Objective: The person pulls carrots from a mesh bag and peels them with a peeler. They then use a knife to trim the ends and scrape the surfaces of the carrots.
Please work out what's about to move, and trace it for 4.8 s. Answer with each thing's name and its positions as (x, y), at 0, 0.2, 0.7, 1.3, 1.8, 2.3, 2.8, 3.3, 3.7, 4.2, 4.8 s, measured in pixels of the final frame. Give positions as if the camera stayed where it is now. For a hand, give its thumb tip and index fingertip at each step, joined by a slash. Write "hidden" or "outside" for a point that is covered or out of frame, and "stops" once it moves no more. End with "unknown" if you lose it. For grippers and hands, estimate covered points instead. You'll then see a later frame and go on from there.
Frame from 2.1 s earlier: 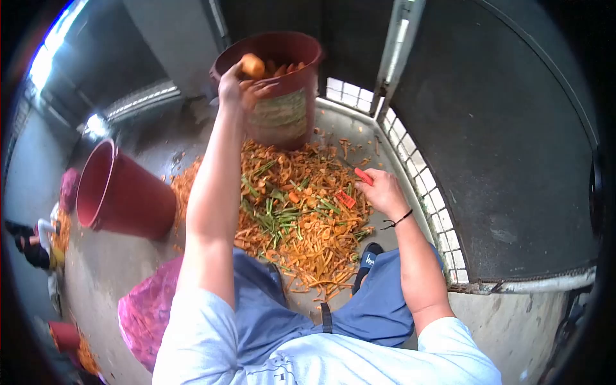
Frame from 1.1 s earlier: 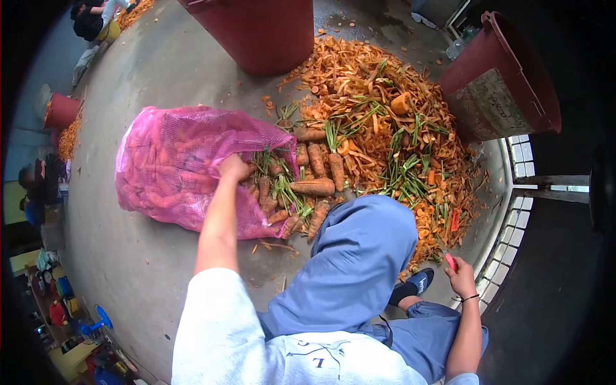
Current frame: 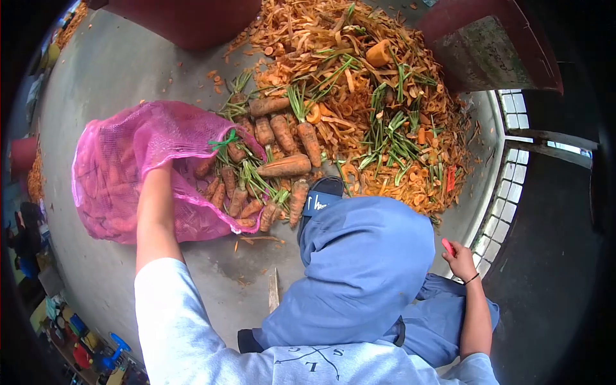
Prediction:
red-handled knife: (447, 246) (448, 248) (448, 249) (395, 223) (404, 227) stops
orange Y-shaped peeler: (450, 179) (450, 179) (450, 179) (450, 179) (450, 179) (449, 182) (545, 220) (501, 258) (517, 247) (464, 257) (476, 229)
thick tapered carrot: hidden hidden hidden (286, 153) (458, 68) (480, 213) (499, 251) (473, 254) (477, 272) (467, 280) (464, 254)
pink mesh bag of carrots: (154, 171) (158, 169) (158, 172) (126, 171) stops
left hand: (174, 124)/(167, 117) (204, 134)/(198, 127) (217, 159)/(212, 156) (288, 177)/(283, 145) (471, 39)/(466, 45) (486, 230)/(477, 196) (505, 263)/(492, 250) (497, 239)/(480, 235) (484, 283)/(482, 262) (473, 289)/(475, 273) (455, 264)/(465, 243)
right hand: (445, 255)/(449, 245) (445, 257)/(449, 247) (446, 259)/(450, 248) (403, 235)/(403, 228) (445, 197)/(446, 195) (452, 189)/(453, 189) (540, 234)/(539, 226) (508, 267)/(500, 259) (517, 260)/(516, 248) (476, 257)/(471, 249) (473, 264)/(476, 257)

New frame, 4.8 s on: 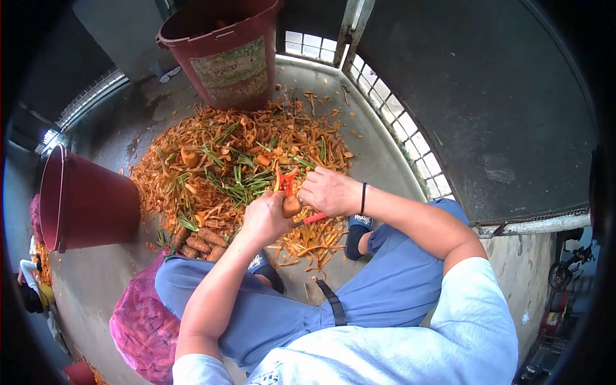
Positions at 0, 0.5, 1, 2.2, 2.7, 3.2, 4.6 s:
orange Y-shaped peeler: (286, 181) (276, 166) (285, 164) (307, 164) (299, 202) (310, 175) (321, 167)
thick tapered carrot: (291, 205) (284, 191) (287, 193) (275, 195) (289, 193) (281, 196) (283, 202)
left hand: (289, 219)/(281, 200) (289, 201)/(280, 187) (296, 208)/(296, 188) (264, 184)/(282, 181) (277, 179)/(291, 187) (272, 179)/(284, 190) (273, 187)/(291, 194)
right hand: (311, 200)/(309, 194) (300, 188)/(303, 186) (301, 155)/(299, 150) (309, 176)/(308, 163) (305, 207)/(309, 196) (319, 181)/(322, 173) (325, 171)/(333, 165)

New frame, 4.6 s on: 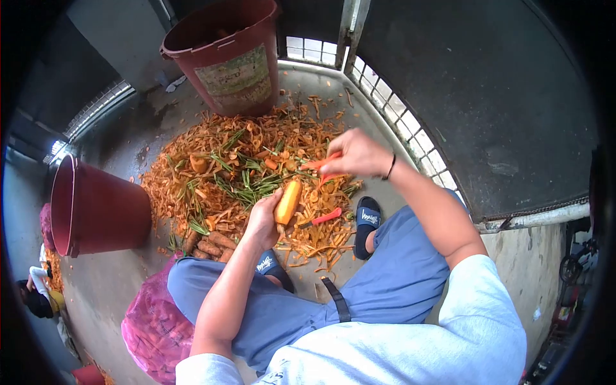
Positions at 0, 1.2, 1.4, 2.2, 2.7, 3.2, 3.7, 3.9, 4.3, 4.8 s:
orange Y-shaped peeler: (322, 167) (347, 148) (316, 185) (315, 190) (294, 212) (336, 149) (299, 208) (327, 166) (306, 203) (348, 137)
right hand: (327, 171)/(334, 165) (347, 150)/(354, 143) (318, 195)/(325, 186) (320, 195)/(325, 186) (304, 216)/(303, 202) (336, 151)/(346, 147) (308, 212)/(305, 200) (329, 170)/(337, 161) (310, 210)/(311, 199) (347, 144)/(356, 139)

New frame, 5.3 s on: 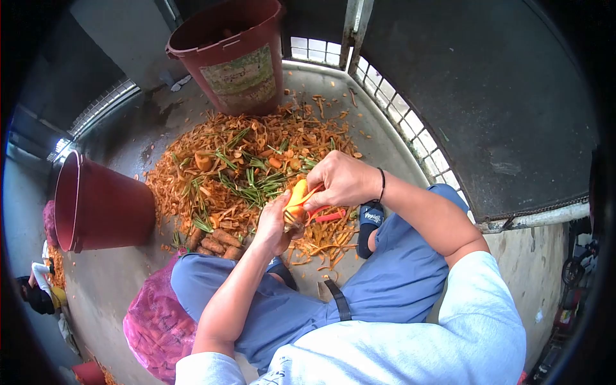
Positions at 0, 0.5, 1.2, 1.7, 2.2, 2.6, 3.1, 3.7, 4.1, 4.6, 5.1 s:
red-handled knife: (327, 218) (327, 218) (327, 218) (327, 218) (327, 218) (327, 218) (327, 218) (327, 218) (327, 218) (327, 218) (316, 197)
orange Y-shaped peeler: (301, 202) (304, 196) (319, 171) (328, 162) (298, 209) (352, 130) (311, 189) (316, 185) (318, 158) (323, 187) (326, 188)
thick tapered carrot: (296, 201) (293, 199) (289, 202) (296, 206) (294, 199) (298, 210) (296, 206) (298, 207) (295, 205) (270, 195) (267, 196)
left hand: (286, 190)/(298, 198) (283, 188)/(299, 196) (281, 192)/(298, 194) (283, 191)/(300, 201) (279, 189)/(295, 192) (288, 193)/(303, 205) (286, 189)/(298, 197) (288, 192)/(304, 198) (286, 194)/(303, 199) (262, 184)/(270, 179) (265, 190)/(268, 182)
right hand: (311, 205)/(313, 194) (311, 202)/(314, 191) (323, 174)/(333, 165) (327, 167)/(336, 159) (303, 211)/(306, 197) (351, 131)/(362, 127) (315, 195)/(318, 183) (320, 191)/(327, 183) (318, 163)/(327, 160) (328, 190)/(333, 181) (317, 205)/(321, 201)

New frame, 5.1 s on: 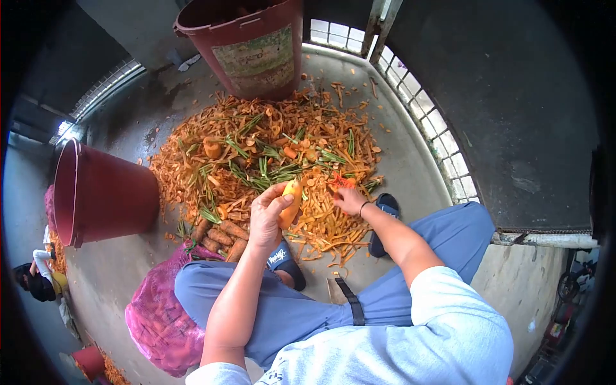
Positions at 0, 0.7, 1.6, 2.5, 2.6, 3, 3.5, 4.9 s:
red-handled knife: (336, 196) (338, 233) (354, 226) (370, 216) (372, 211) (372, 228) (379, 198) (378, 203)
thick tapered carrot: (290, 202) (311, 214) (308, 206) (313, 214) (312, 215) (307, 218) (302, 213) (334, 214)
left hand: (290, 196)/(291, 185) (322, 213)/(315, 206) (318, 210)/(312, 198) (330, 220)/(311, 204) (328, 219)/(307, 204) (323, 216)/(303, 211) (283, 195)/(303, 192) (344, 222)/(342, 205)
right hand: (334, 202)/(338, 198) (337, 215)/(335, 205) (350, 216)/(350, 200) (355, 207)/(356, 198) (359, 199)/(361, 191) (359, 212)/(356, 206) (359, 188)/(357, 180) (352, 220)/(346, 192)

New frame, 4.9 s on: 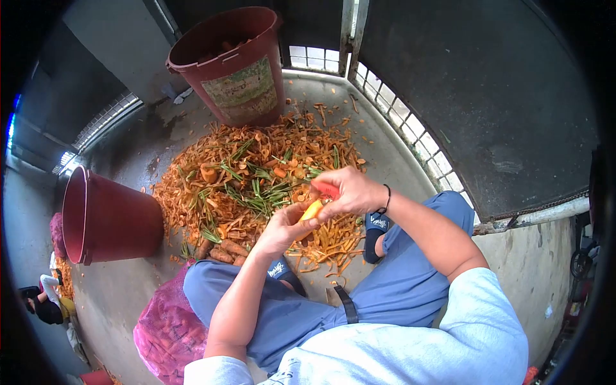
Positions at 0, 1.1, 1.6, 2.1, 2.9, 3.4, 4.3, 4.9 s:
red-handled knife: (324, 188) (340, 147) (310, 206) (317, 202) (314, 209) (324, 172) (317, 187) (327, 173)
thick tapered carrot: (309, 214) (294, 211) (295, 203) (296, 208) (298, 205) (298, 208) (295, 203) (289, 203)
left hand: (317, 219)/(318, 206) (310, 224)/(305, 213) (311, 214)/(304, 203) (308, 220)/(305, 208) (311, 221)/(308, 212) (311, 220)/(305, 205) (306, 209)/(286, 200) (295, 203)/(281, 193)
right hand: (322, 215)/(316, 193) (338, 155)/(355, 167) (319, 213)/(329, 204) (326, 210)/(343, 202) (323, 217)/(340, 209) (332, 178)/(340, 179) (322, 193)/(336, 193) (330, 179)/(345, 187)

